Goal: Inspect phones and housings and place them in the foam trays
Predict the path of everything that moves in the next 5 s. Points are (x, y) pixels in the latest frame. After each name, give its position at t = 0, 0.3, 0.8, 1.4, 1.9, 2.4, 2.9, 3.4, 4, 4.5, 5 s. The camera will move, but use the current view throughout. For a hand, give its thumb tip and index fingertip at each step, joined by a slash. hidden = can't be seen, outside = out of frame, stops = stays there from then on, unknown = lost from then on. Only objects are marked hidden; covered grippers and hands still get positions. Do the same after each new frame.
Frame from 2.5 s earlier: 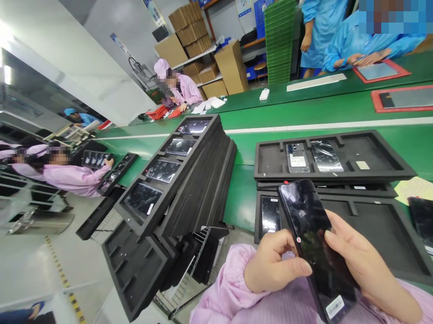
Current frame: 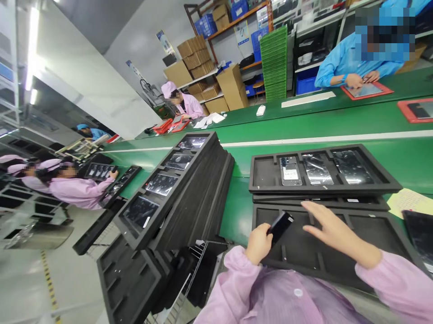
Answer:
black smartphone with red sticker: (279, 229) (287, 226) (283, 232) (281, 238) (278, 242) (288, 256) (290, 265) (287, 259) (290, 262) (286, 256) (277, 226)
left hand: (269, 237)/(273, 232) (262, 231)/(263, 219) (268, 238)/(266, 227) (282, 251)/(266, 225) (269, 239)/(268, 219) (271, 252)/(268, 244) (273, 259)/(269, 250) (287, 282)/(271, 228) (283, 298)/(269, 263) (284, 289)/(267, 263) (268, 241)/(255, 218)
right hand: (305, 221)/(299, 205) (301, 235)/(296, 236) (296, 242)/(295, 232) (279, 240)/(274, 246) (273, 236)/(289, 268) (292, 266)/(289, 259) (293, 283)/(290, 271) (294, 281)/(285, 271) (308, 309)/(284, 290) (307, 293)/(286, 276) (281, 228)/(274, 223)

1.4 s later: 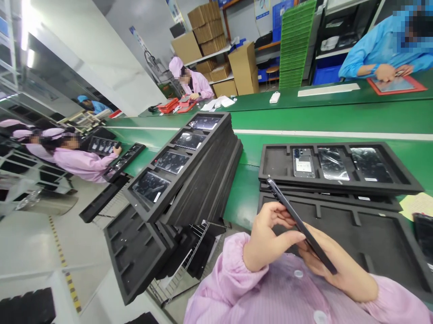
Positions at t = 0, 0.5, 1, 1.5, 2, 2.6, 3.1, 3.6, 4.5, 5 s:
black smartphone with red sticker: (301, 226) (297, 229) (311, 243) (314, 252) (308, 246) (310, 249) (304, 243) (289, 215) (277, 159) (277, 159)
left hand: (308, 238)/(287, 211) (290, 225)/(292, 205) (295, 237)/(292, 229) (299, 244)/(293, 235) (315, 267)/(294, 215) (311, 282)/(294, 248) (311, 273)/(291, 247) (283, 227)/(270, 205) (252, 231)/(249, 221) unknown
right hand: (301, 227)/(292, 232) (296, 222)/(308, 255) (323, 252)/(318, 246) (329, 268)/(318, 257) (324, 267)/(311, 256) (336, 294)/(308, 274) (333, 279)/(310, 261) (302, 216)/(293, 211) (297, 188)/(290, 179) outside

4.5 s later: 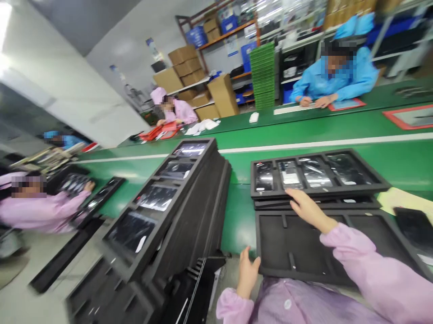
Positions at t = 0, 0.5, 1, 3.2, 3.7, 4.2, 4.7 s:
backless phone with blue camera rings: (415, 230) (415, 230) outside (296, 247) (288, 255) (271, 259) (272, 263)
backless phone with taped cameras: hidden outside outside hidden (345, 241) (321, 251) (323, 255)
right hand: (290, 201)/(282, 194) outside outside unknown

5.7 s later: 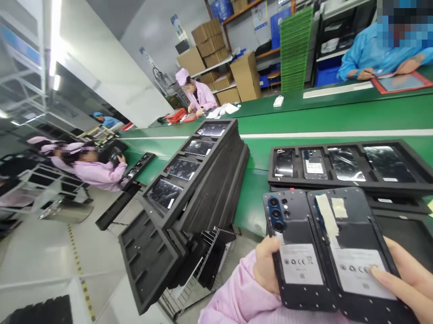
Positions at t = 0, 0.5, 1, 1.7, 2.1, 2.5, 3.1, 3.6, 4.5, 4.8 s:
backless phone with blue camera rings: (298, 250) (298, 255) (291, 252) (297, 255) (286, 238) (293, 245) (294, 241) (297, 243) (298, 241) (294, 240)
backless phone with taped cameras: (353, 252) (354, 258) (355, 266) (353, 262) (326, 262) (335, 278) (333, 283) (339, 284) (343, 286) (338, 285)
long strip of beige tape: (327, 216) (327, 216) (327, 216) (327, 216) (327, 216) (320, 237) (321, 247) (332, 288) (337, 258) (325, 239)
left hand: (281, 238)/(307, 236) (292, 278)/(311, 253) (288, 261)/(297, 247) (322, 283)/(327, 252) (324, 273)/(323, 245) (324, 281)/(320, 253) (322, 263)/(317, 250) (325, 265)/(316, 256) (326, 267)/(319, 255) (319, 262)/(308, 250)

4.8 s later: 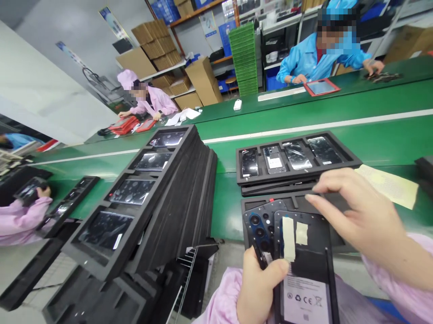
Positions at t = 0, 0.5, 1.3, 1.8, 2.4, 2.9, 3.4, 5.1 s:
backless phone with blue camera rings: (264, 241) (263, 240) (261, 241) (261, 242) (259, 239) (301, 279) (292, 237) (298, 264)
backless phone with taped cameras: (304, 274) (301, 270) (301, 275) (300, 276) (291, 253) (292, 261) (282, 242) (298, 246)
small square of beige tape: (302, 233) (299, 232) (302, 243) (295, 237) (283, 233) stops
left hand: (287, 258)/(278, 247) (288, 258)/(283, 252) (288, 257)/(284, 245) (286, 259)/(280, 247) (286, 254)/(279, 229) (293, 262)/(292, 256) (326, 280)/(268, 208) (300, 266)/(292, 226)
right hand: (308, 197)/(310, 201) (307, 218)/(311, 233) (304, 232)/(316, 240) (292, 217)/(294, 213) (293, 226)/(282, 213) (297, 264)/(288, 255) (289, 237)/(277, 213) (298, 261)/(287, 256)

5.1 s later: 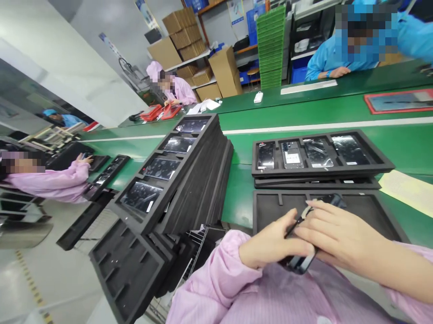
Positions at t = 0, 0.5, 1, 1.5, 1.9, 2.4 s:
backless phone with blue camera rings: (308, 248) (321, 247) (326, 258) (324, 259) (314, 245) (297, 212)
backless phone with taped cameras: (310, 232) (316, 237) (319, 241) (319, 241) (307, 234) (290, 215)
left hand: (310, 249)/(305, 216) (311, 256)/(309, 237) (312, 263)/(313, 241) (308, 263)/(313, 242) (309, 252)/(307, 240) (281, 212)/(290, 207)
right hand: (309, 243)/(299, 239) (322, 249)/(315, 236) (326, 242)/(315, 235) (325, 241)/(314, 236) (318, 250)/(309, 227) (309, 234)/(303, 230)

